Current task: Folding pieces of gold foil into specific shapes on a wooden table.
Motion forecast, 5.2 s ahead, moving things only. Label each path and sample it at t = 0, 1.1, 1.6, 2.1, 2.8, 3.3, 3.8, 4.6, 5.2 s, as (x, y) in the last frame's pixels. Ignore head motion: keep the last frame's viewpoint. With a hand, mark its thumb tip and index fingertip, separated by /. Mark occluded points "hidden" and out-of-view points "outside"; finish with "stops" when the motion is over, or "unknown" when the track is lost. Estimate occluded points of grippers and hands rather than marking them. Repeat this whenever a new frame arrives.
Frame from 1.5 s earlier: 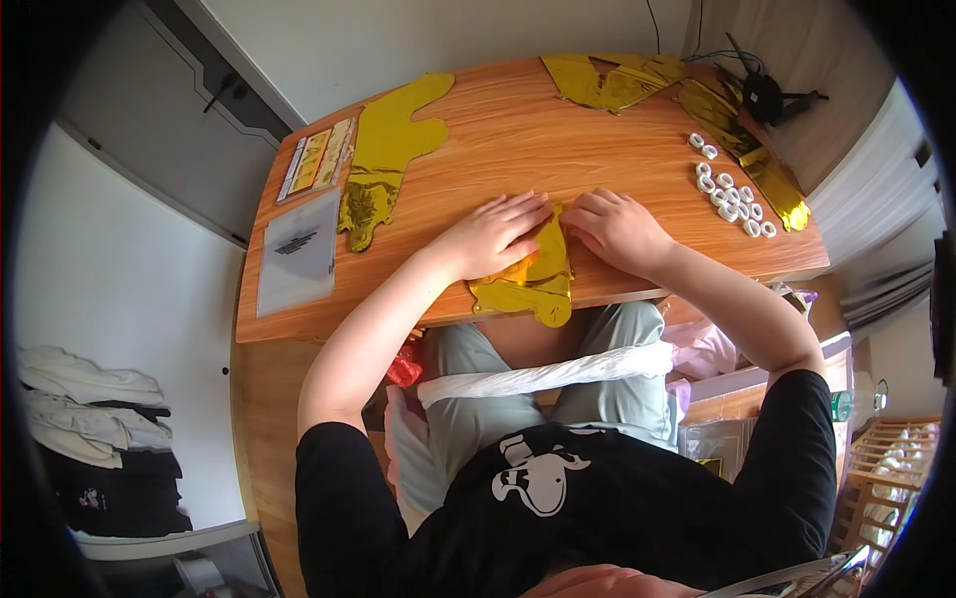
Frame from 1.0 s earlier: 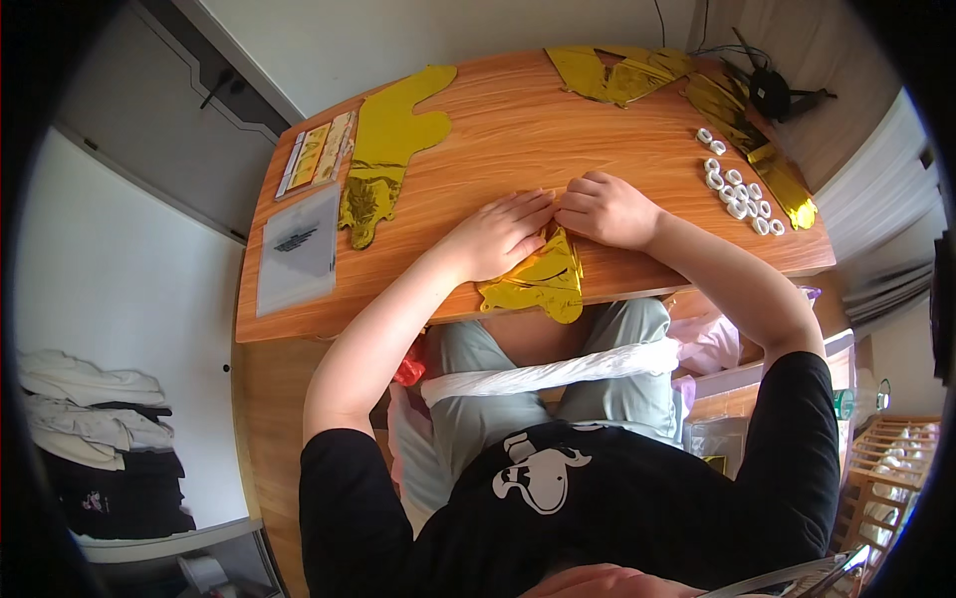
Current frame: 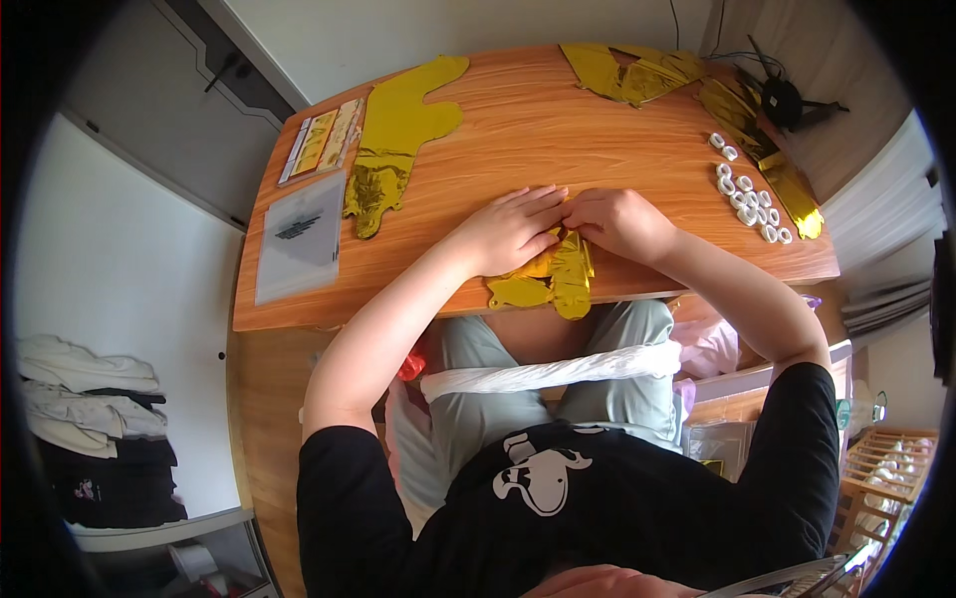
right hand: (580, 228)/(567, 222) (586, 247)/(576, 238) (589, 239)/(576, 229) (592, 251)/(579, 243) (594, 254)/(581, 244) (599, 255)/(583, 245) (602, 260)/(591, 250) (563, 235)/(555, 217) (575, 263)/(570, 243)

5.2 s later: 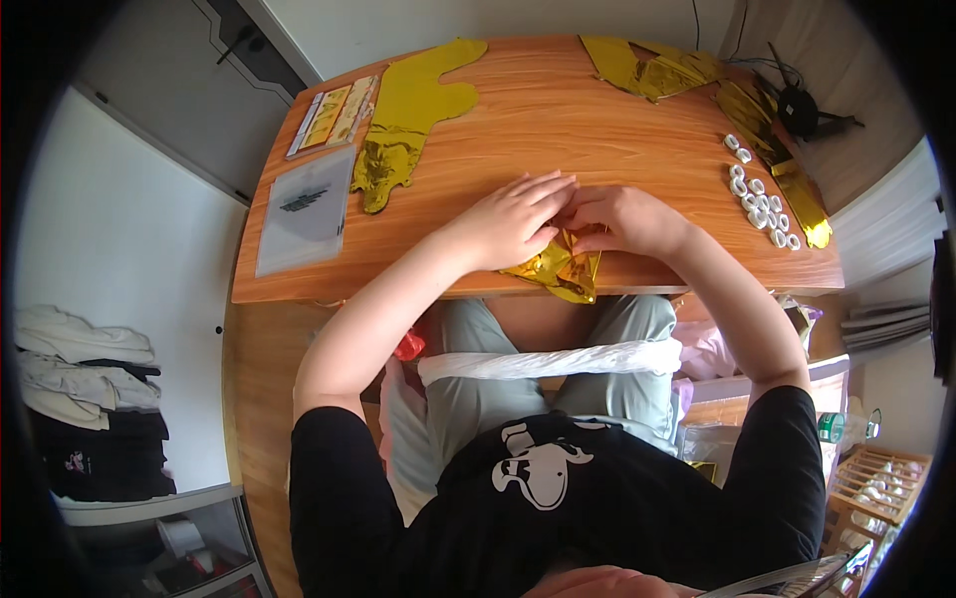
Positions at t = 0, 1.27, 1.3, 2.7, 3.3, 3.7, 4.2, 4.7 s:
gold foil balloon: (562, 260) (565, 247) (564, 247) (563, 249) (551, 239) (548, 240) (550, 224) (573, 234)
left hand: (548, 226)/(565, 189) (553, 230)/(563, 187) (552, 229)/(564, 186) (545, 224)/(563, 186) (502, 263)/(528, 193) (497, 269)/(526, 194) (564, 302)/(553, 237) (540, 261)/(558, 238)
right hand: (584, 251)/(580, 231) (588, 269)/(577, 251) (589, 275)/(576, 255) (572, 229)/(583, 226) (565, 224)/(570, 218) (565, 221)/(568, 216) (566, 223)/(567, 196) (582, 281)/(575, 253)

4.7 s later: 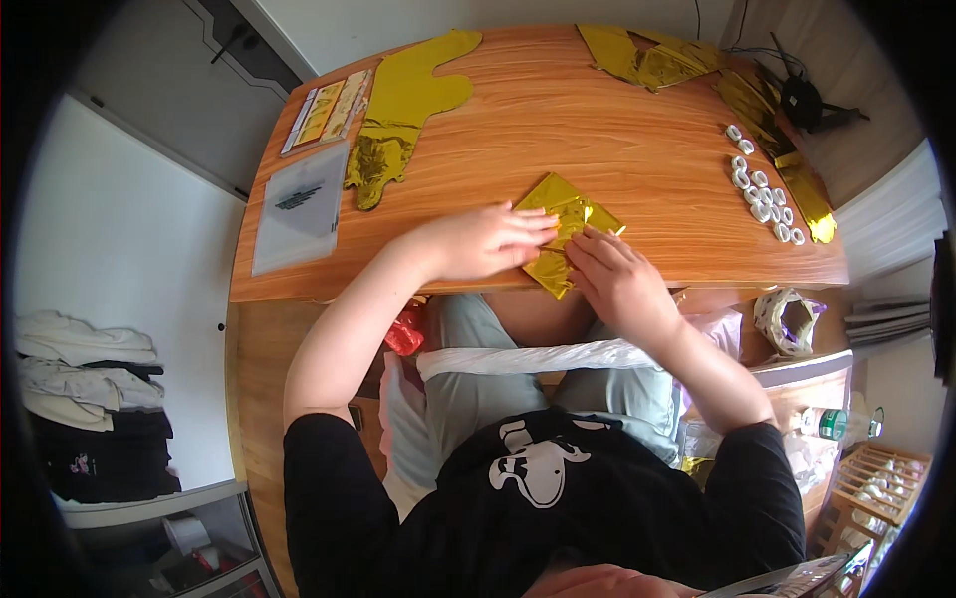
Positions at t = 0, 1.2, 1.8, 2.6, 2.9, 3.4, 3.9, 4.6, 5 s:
left hand: (533, 255)/(553, 231) (581, 223)/(597, 190) (576, 225)/(594, 192) (558, 197)/(577, 159) (561, 207)/(578, 152) (551, 174)/(571, 159) (560, 204)/(582, 161) (560, 211)/(589, 172) (555, 191)/(576, 154)
right hand: (578, 275)/(570, 247) (545, 420)/(542, 399) (607, 484)/(616, 469) (584, 203)/(575, 189) (580, 182)/(580, 169) (584, 214)/(591, 188) (581, 213)/(573, 202) (605, 224)/(609, 198) (598, 233)/(577, 208)

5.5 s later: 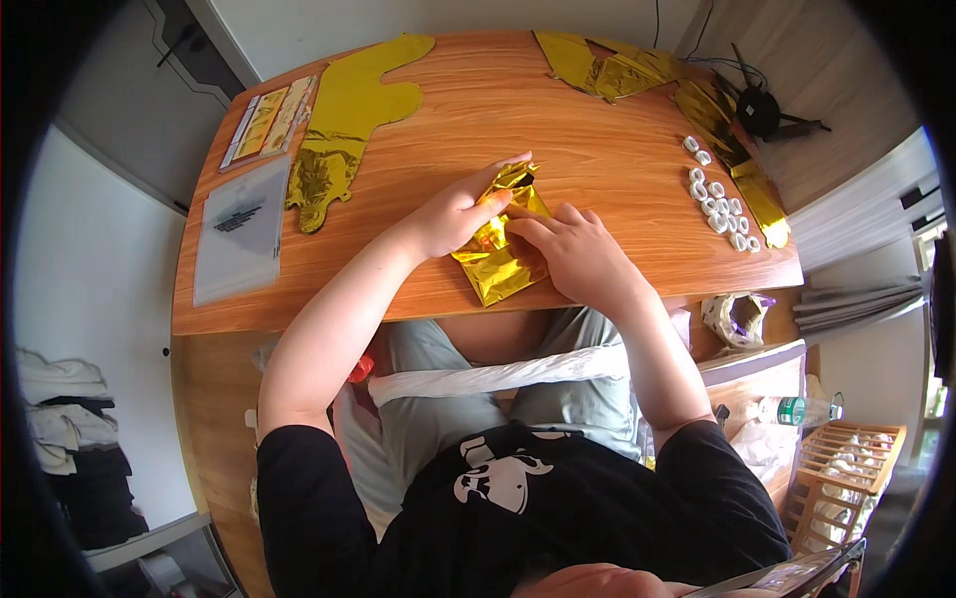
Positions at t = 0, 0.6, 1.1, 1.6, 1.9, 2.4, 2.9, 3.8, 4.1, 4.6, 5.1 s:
gold foil balloon: (502, 242) (517, 253) (518, 252) (517, 258) (521, 260) (525, 256) (523, 259) (507, 245) (505, 231) stops
left hand: (510, 196)/(527, 156) (499, 234)/(549, 200) (519, 251)/(554, 202) (528, 253)/(551, 216) (526, 250)/(551, 219) (518, 249)/(558, 235) (523, 252)/(546, 243) (516, 230)/(539, 175) (519, 280)/(516, 235) (501, 262)/(501, 220) (490, 239)/(488, 199)
right hand: (545, 249)/(515, 223) (562, 247)/(555, 226) (573, 250)/(577, 234) (581, 281)/(564, 260) (583, 266)/(574, 250) (586, 255)/(589, 245) (590, 278)/(584, 258) (552, 258)/(540, 245) (548, 258)/(538, 243) (544, 257)/(532, 243) (506, 244)/(507, 211)

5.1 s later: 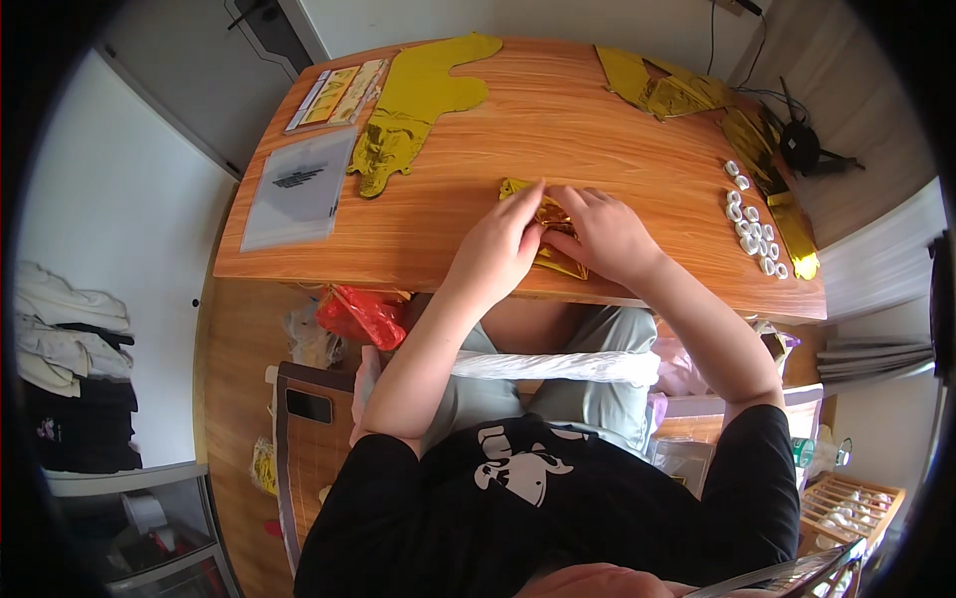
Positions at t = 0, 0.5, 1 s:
left hand: (536, 227)/(539, 190) (519, 214)/(503, 167) (521, 187)/(503, 157)
right hand: (550, 235)/(555, 205) (551, 212)/(552, 193) (554, 203)/(556, 191)

